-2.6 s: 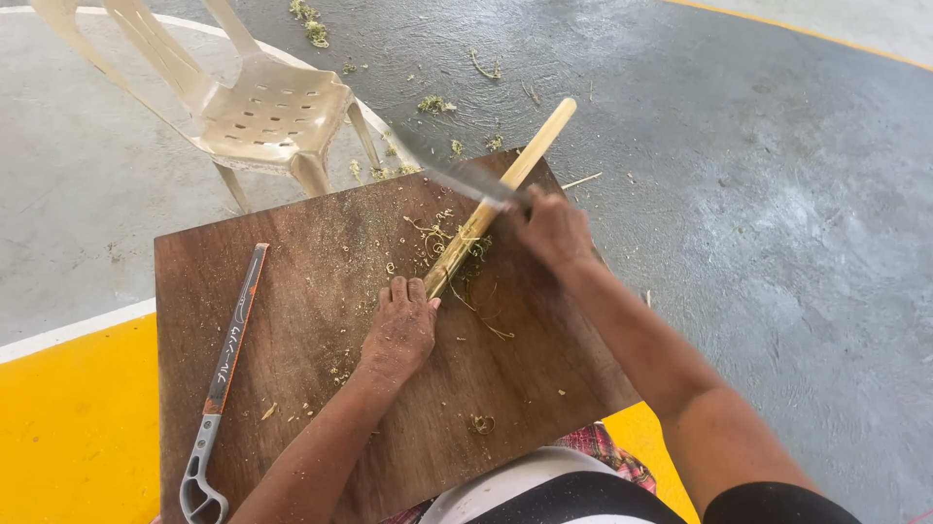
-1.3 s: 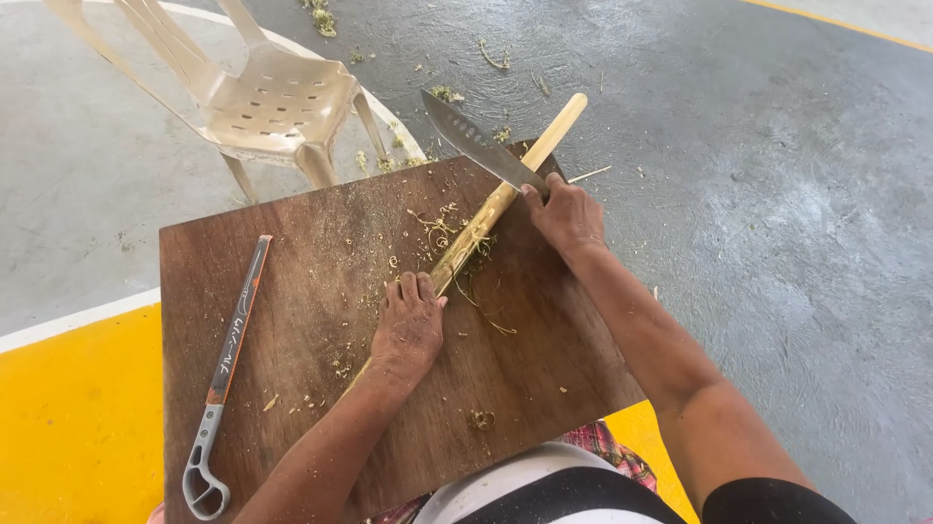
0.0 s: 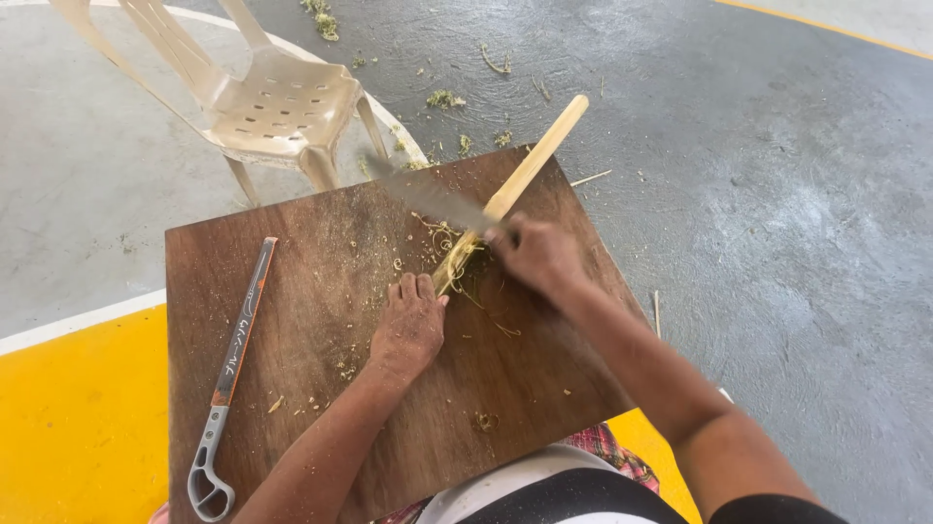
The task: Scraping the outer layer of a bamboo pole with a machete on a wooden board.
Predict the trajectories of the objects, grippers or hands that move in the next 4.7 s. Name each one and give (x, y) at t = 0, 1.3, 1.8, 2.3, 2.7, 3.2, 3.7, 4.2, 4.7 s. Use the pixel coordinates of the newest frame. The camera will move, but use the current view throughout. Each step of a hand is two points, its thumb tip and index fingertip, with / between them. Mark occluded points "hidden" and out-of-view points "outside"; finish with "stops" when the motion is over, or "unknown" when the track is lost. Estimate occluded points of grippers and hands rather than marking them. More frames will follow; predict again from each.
machete: (464, 213) (508, 178) (505, 177) (502, 177) (507, 176) (500, 175) (528, 156) (494, 168) (490, 170)
bunch of curled bamboo shavings: (461, 262) hidden (486, 273) (364, 252) (246, 231) stops
left hand: (442, 299)/(423, 287) (466, 274)/(492, 242) (466, 271)/(471, 256) (316, 214)/(310, 208) (423, 305)/(407, 278) (443, 328)/(425, 288) (431, 313)/(408, 304) (439, 315)/(415, 305) (437, 319)/(418, 313)
right hand: (497, 232)/(515, 233) (525, 202)/(547, 210) (526, 203)/(547, 212) (526, 202)/(547, 209) (527, 202)/(548, 213) (529, 207)/(542, 208) (548, 186)/(562, 189) (521, 199)/(537, 204) (518, 199)/(534, 205)

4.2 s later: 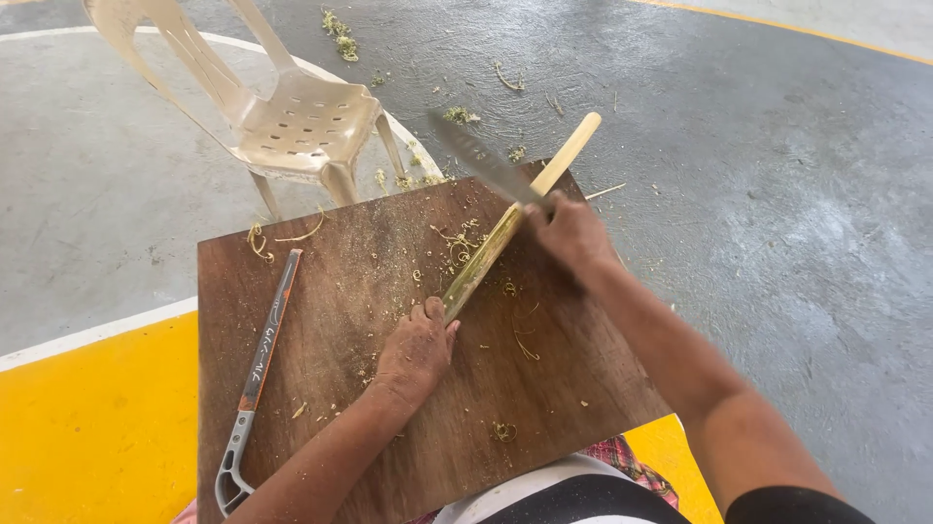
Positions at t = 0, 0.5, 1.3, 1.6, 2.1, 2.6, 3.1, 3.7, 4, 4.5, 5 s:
machete: (509, 180) (505, 182) (475, 224) (486, 211) (476, 223) (485, 207) (515, 180) (499, 202) (515, 182) (478, 227) (475, 235)
right hand: (535, 210)/(550, 216) (532, 211)/(547, 216) (508, 244)/(526, 241) (509, 243)/(524, 243) (512, 244)/(527, 237) (508, 235)/(520, 231) (536, 212)/(545, 214) (529, 224)/(539, 225) (538, 211)/(554, 215) (520, 252)/(533, 248) (510, 263)/(529, 257)

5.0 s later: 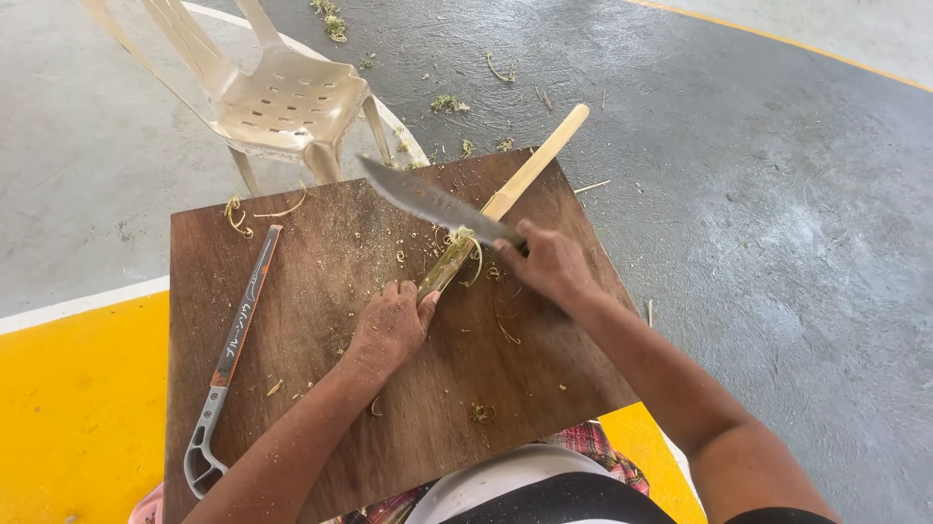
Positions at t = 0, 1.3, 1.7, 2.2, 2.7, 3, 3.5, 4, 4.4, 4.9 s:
machete: (464, 217) (517, 196) (521, 193) (503, 198) (474, 234) (472, 242) (511, 150) (493, 145) (489, 154) (454, 189)
left hand: (434, 295)/(409, 302) (433, 301)/(412, 300) (434, 301)/(414, 299) (438, 308)/(415, 297) (437, 305)/(415, 297) (438, 307)/(416, 300) (423, 302)/(398, 283) (424, 304)/(397, 282) (425, 304)/(400, 283) (423, 300)/(402, 290)
right hand: (498, 246)/(517, 242) (534, 236)/(550, 233) (544, 233)/(558, 234) (535, 229)/(552, 230) (510, 265)/(528, 264) (515, 264)/(525, 268) (531, 178)/(550, 182) (507, 180)/(519, 183) (501, 185)/(513, 188) (488, 213)/(504, 216)

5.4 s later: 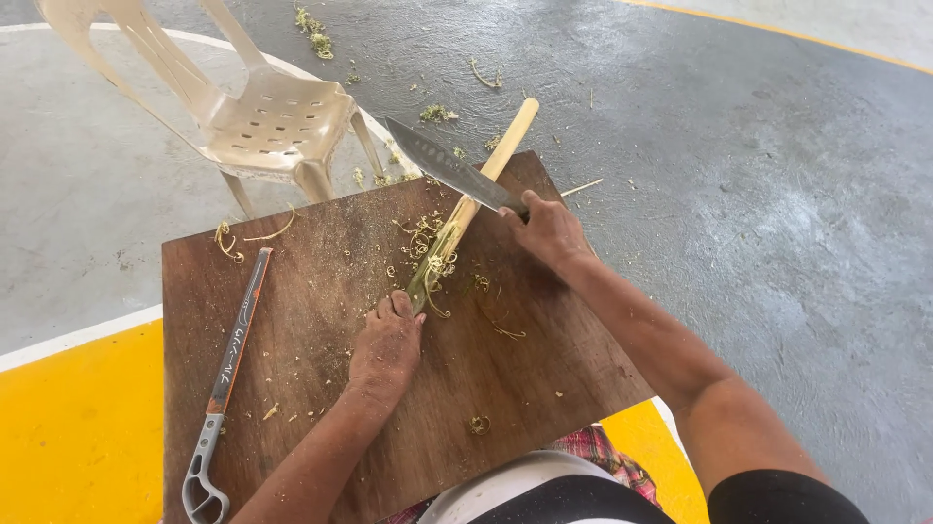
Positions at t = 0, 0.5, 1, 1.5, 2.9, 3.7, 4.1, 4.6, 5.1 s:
machete: (475, 185) (487, 175) (474, 188) (436, 236) (440, 198) (418, 235) (419, 243) (427, 253) (450, 206)
right hand: (505, 213)/(524, 219) (505, 207)/(523, 211) (501, 223)/(517, 225) (478, 257)/(494, 252) (475, 221)/(489, 217) (457, 255)/(468, 244) (458, 264)/(476, 257) (467, 271)/(478, 263) (486, 229)/(501, 226)

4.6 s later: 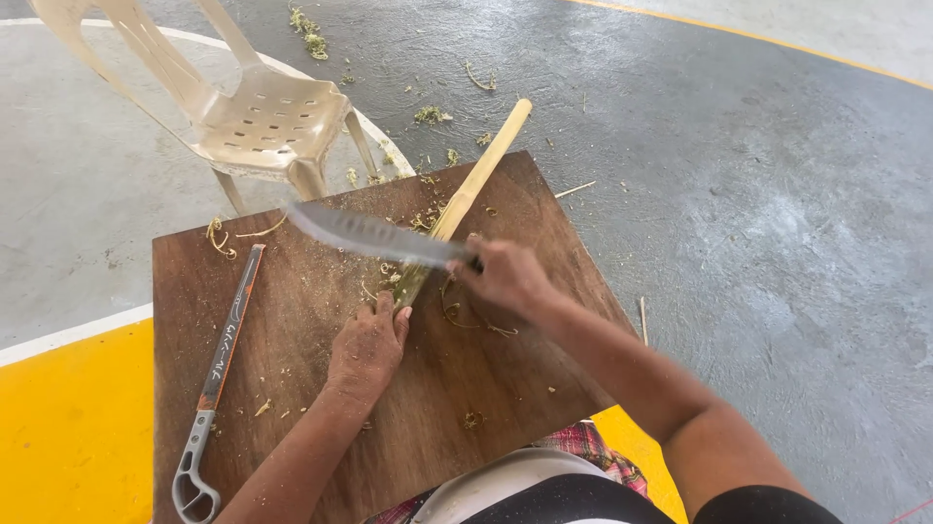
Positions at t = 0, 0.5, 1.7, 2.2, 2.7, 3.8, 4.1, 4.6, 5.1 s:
machete: (417, 249) (440, 203) (431, 219) (446, 191) (478, 167) (475, 179) (482, 162) (423, 225) (404, 251)
left hand: (405, 312)/(383, 301) (404, 310)/(384, 310) (404, 312)/(383, 299) (414, 324)/(392, 287) (415, 327)/(394, 292) (416, 310)/(398, 277) (417, 312)/(397, 278) (417, 311)/(393, 281) (418, 306)/(392, 296)
right hand: (457, 267)/(469, 259) (476, 226)/(490, 223) (463, 244)/(481, 243) (481, 220)/(493, 215) (496, 197)/(514, 203) (501, 209)/(516, 212) (497, 195)/(513, 201) (468, 250)/(477, 249) (440, 278)/(455, 275)

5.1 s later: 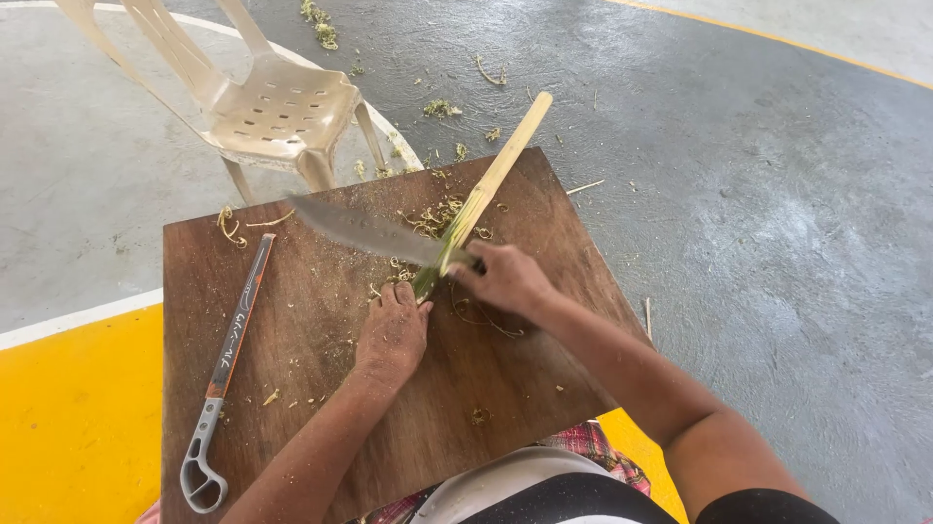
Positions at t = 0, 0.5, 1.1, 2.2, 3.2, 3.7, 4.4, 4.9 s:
machete: (415, 249) (473, 185) (483, 180) (413, 246) (417, 249) (422, 251) (444, 265) (453, 247)
bamboo pole: (432, 272) (427, 271) (426, 272) (424, 275) (405, 303) (405, 303) (420, 300) (427, 296)
peeled bamboo skin strips: (449, 250) (449, 250) (449, 250) (449, 250) (337, 317) (166, 110) hidden hidden
left hand: (426, 304)/(401, 293) (419, 295)/(398, 297) (419, 297)/(397, 300) (428, 298)/(400, 263) (311, 298)/(317, 295) (155, 146)/(158, 143) (399, 362)/(375, 356) (406, 356)/(380, 346)
right hand: (451, 277)/(465, 274) (501, 215)/(519, 223) (499, 219)/(510, 219) (447, 274)/(464, 262) (453, 264)/(468, 265) (462, 257)/(474, 262) (478, 301)/(482, 258) (498, 288)/(498, 261)

